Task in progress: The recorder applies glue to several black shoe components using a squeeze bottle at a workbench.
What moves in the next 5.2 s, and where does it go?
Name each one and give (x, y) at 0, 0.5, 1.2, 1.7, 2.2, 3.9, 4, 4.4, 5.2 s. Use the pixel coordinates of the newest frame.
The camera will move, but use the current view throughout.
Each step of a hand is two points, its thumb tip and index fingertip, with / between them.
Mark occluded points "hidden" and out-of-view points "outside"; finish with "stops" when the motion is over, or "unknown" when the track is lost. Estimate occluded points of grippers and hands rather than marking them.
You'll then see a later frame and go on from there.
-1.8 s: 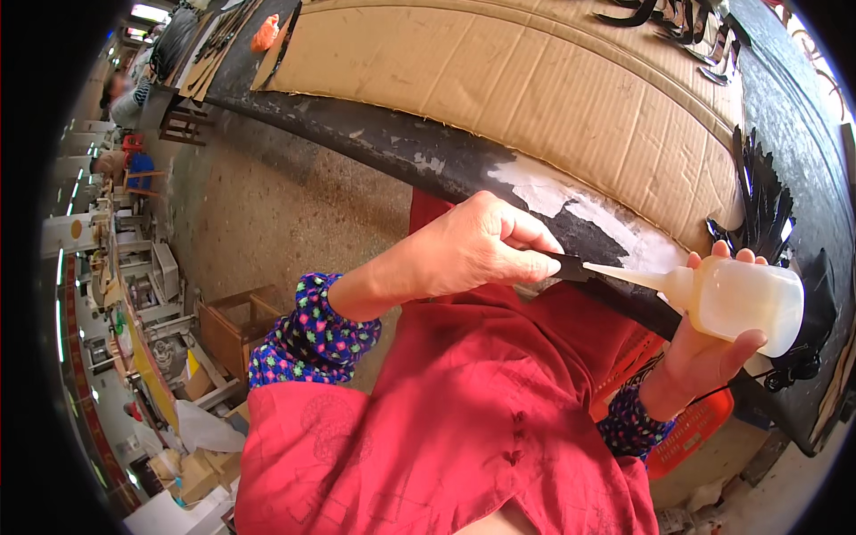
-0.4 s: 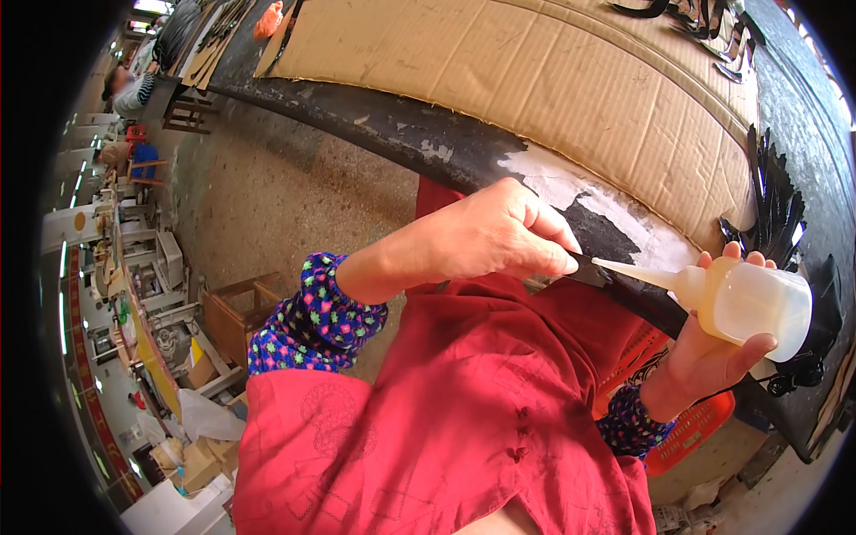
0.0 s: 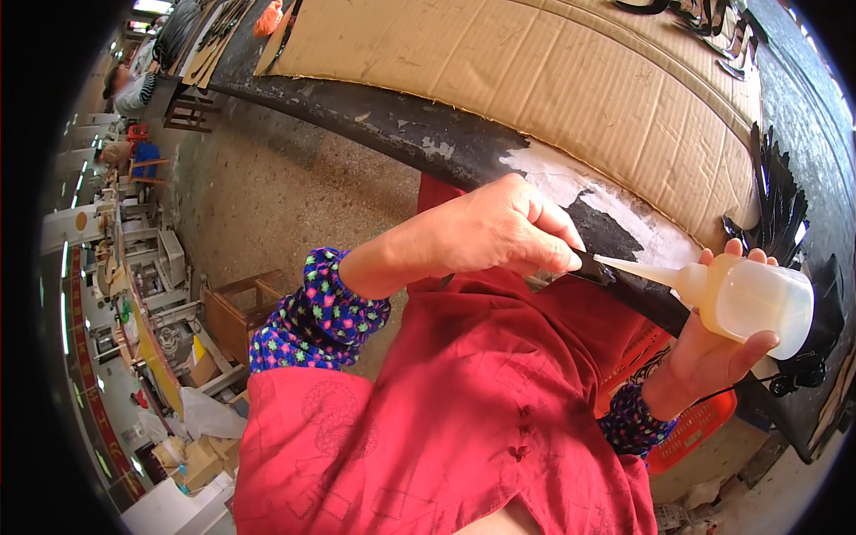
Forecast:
translucent glue squeeze bottle: (744, 300) (742, 302) (741, 302) (740, 302) (740, 305) (735, 316) stops
glossy black shoe strip: (588, 266) (589, 261) (583, 252) (589, 272) (589, 268) (584, 253) (584, 255) (581, 256) (577, 249)
left hand: (579, 263)/(580, 265) (578, 259)/(578, 260) (575, 251)/(576, 249) (579, 269)/(580, 266) (577, 265)/(579, 261) (574, 248)/(575, 247) (573, 251)/(574, 249) (570, 253)/(573, 250) (570, 245)/(566, 247)

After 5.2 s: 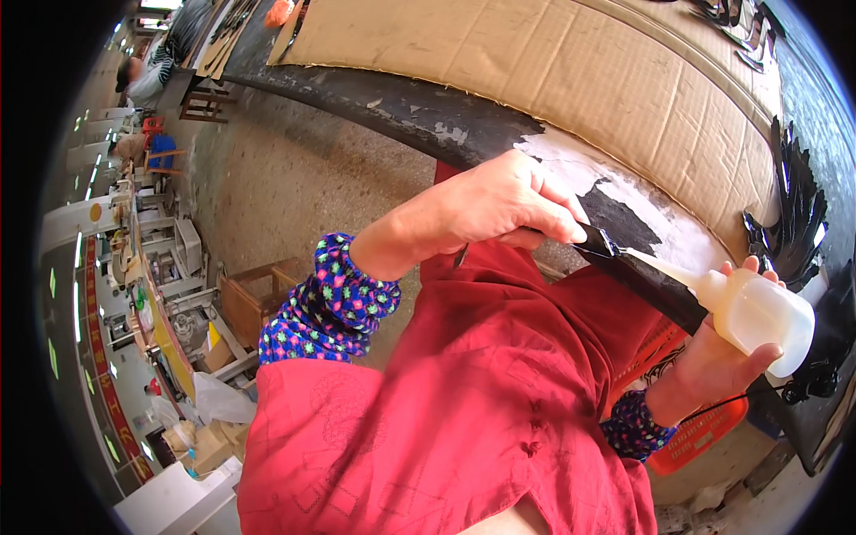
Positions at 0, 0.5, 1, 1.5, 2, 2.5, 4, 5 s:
translucent glue squeeze bottle: (753, 313) (751, 314) (749, 295) (775, 271) (769, 258) (769, 395) (775, 344) (771, 334)
glossy black shoe strip: (591, 239) (584, 237) (547, 179) (284, 18) (312, 18) stops
left hand: (583, 235)/(580, 237) (578, 230)/(577, 234) (533, 174)/(540, 184) outside/(322, 2) outside (774, 141)/(763, 110) (632, 266)/(623, 256) (627, 274)/(621, 262)
right hand: (785, 353)/(778, 279) (781, 356)/(775, 278) (778, 327)/(769, 263) (800, 305)/(795, 241) (791, 306)/(787, 235) (761, 442)/(791, 378) (792, 400)/(804, 305) (795, 389)/(799, 296)

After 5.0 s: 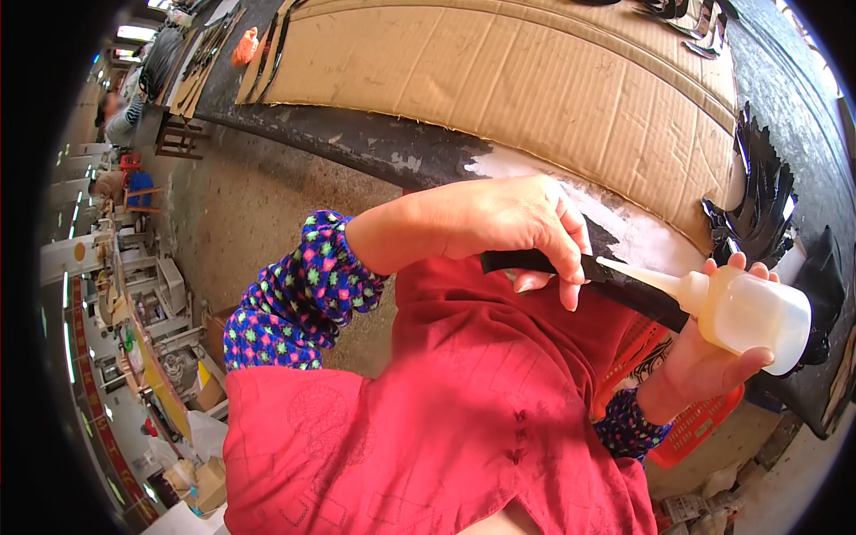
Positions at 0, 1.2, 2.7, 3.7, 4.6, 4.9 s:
translucent glue squeeze bottle: (744, 313) hidden (739, 313) (732, 308) (771, 317) (768, 317)
glossy black shoe strip: (532, 261) (529, 252) (524, 242) (520, 251) (309, 34) (298, 56)
left hand: (581, 276)/(577, 265) (579, 268)/(577, 260) (577, 254)/(576, 251) (559, 262)/(562, 260) (306, 10)/(291, 15) (246, 52)/(238, 53)

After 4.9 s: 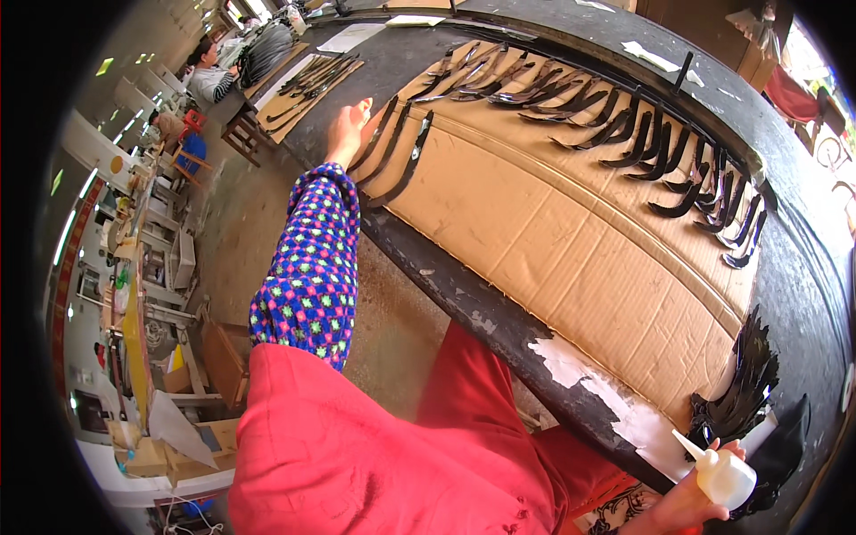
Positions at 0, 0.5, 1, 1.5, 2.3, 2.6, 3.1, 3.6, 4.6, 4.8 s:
translucent glue squeeze bottle: (722, 476) (704, 419) (690, 460) (709, 467) (712, 492) (705, 502) (697, 515) (695, 534) (702, 494) (696, 484)
crumpled orange cloth: (358, 112) (517, 251) (593, 396) (558, 408) (318, 128) (349, 130) (332, 149) stops
left hand: (356, 116)/(349, 112) (492, 244)/(507, 209) (566, 390)/(588, 369) (550, 400)/(561, 394) (344, 130)/(326, 126) (347, 132)/(328, 109) (719, 404)/(728, 390) (744, 414)/(747, 402) (580, 430)/(576, 428) (571, 430)/(569, 423)
right hand: (724, 484)/(745, 453) (719, 458)/(727, 393) (697, 492)/(720, 435) (714, 489)/(729, 443) (709, 526)/(731, 476) (701, 531)/(727, 493) outside/(720, 496) outside/(714, 524) outside/(735, 467) (694, 525)/(728, 454)

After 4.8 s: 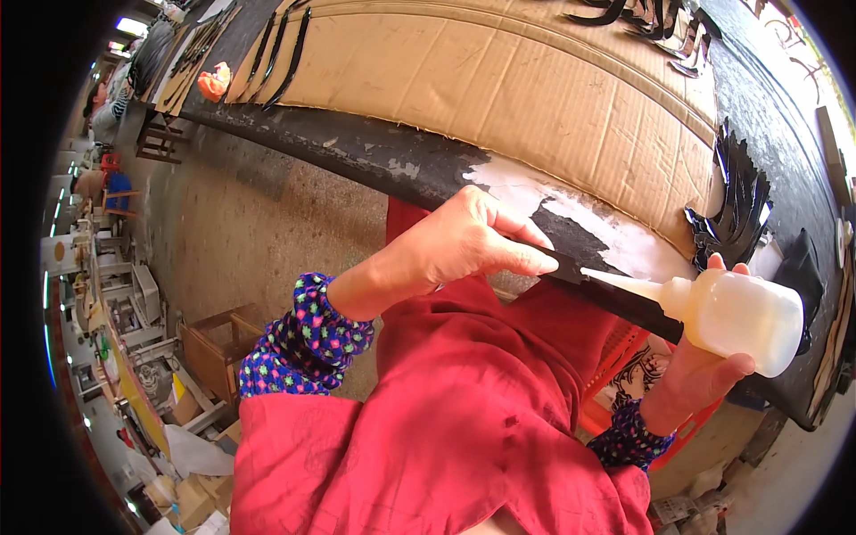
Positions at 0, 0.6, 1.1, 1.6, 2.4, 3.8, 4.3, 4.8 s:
translucent glue squeeze bottle: (734, 316) (733, 321) (733, 320) (730, 319) (729, 309) (723, 311) (720, 314) (717, 317)
right hand: (753, 370)/(757, 275) (759, 369)/(758, 276) (756, 364)/(756, 275) (753, 361)/(753, 276) (757, 347)/(749, 271) (751, 344)/(749, 274) unknown

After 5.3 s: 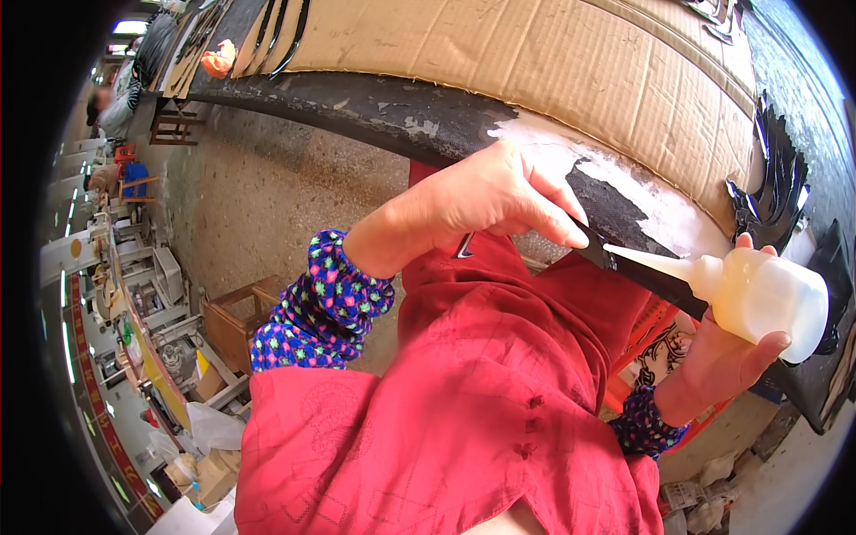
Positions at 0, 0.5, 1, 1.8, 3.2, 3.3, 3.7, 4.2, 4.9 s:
translucent glue squeeze bottle: (761, 298) (757, 303) (752, 307) (768, 279) (701, 167) (701, 172) (731, 211) (704, 201) (760, 289)
glossy black shoe strip: (590, 243) (589, 245) (586, 239) (296, 81) outside stops
crumpled orange cloth: (218, 59) (218, 59) (218, 59) (218, 59) outside (444, 31) (496, 142) (521, 129) (215, 42)
left hand: (574, 239)/(575, 234) (572, 241)/(573, 233) (569, 233)/(571, 226) (315, 37)/(336, 34) (383, 41)/outside (452, 83)/(423, 7) (477, 145)/(502, 124) (506, 180)/(524, 103) (231, 36)/(211, 50)
right hand: (794, 340)/(780, 258) (787, 345)/(777, 265) (778, 348)/(774, 272) (790, 324)/(778, 247) (753, 200)/(711, 136) (753, 204)/(713, 141) (771, 240)/(740, 178) (743, 230)/(714, 168) (776, 321)/(770, 260)

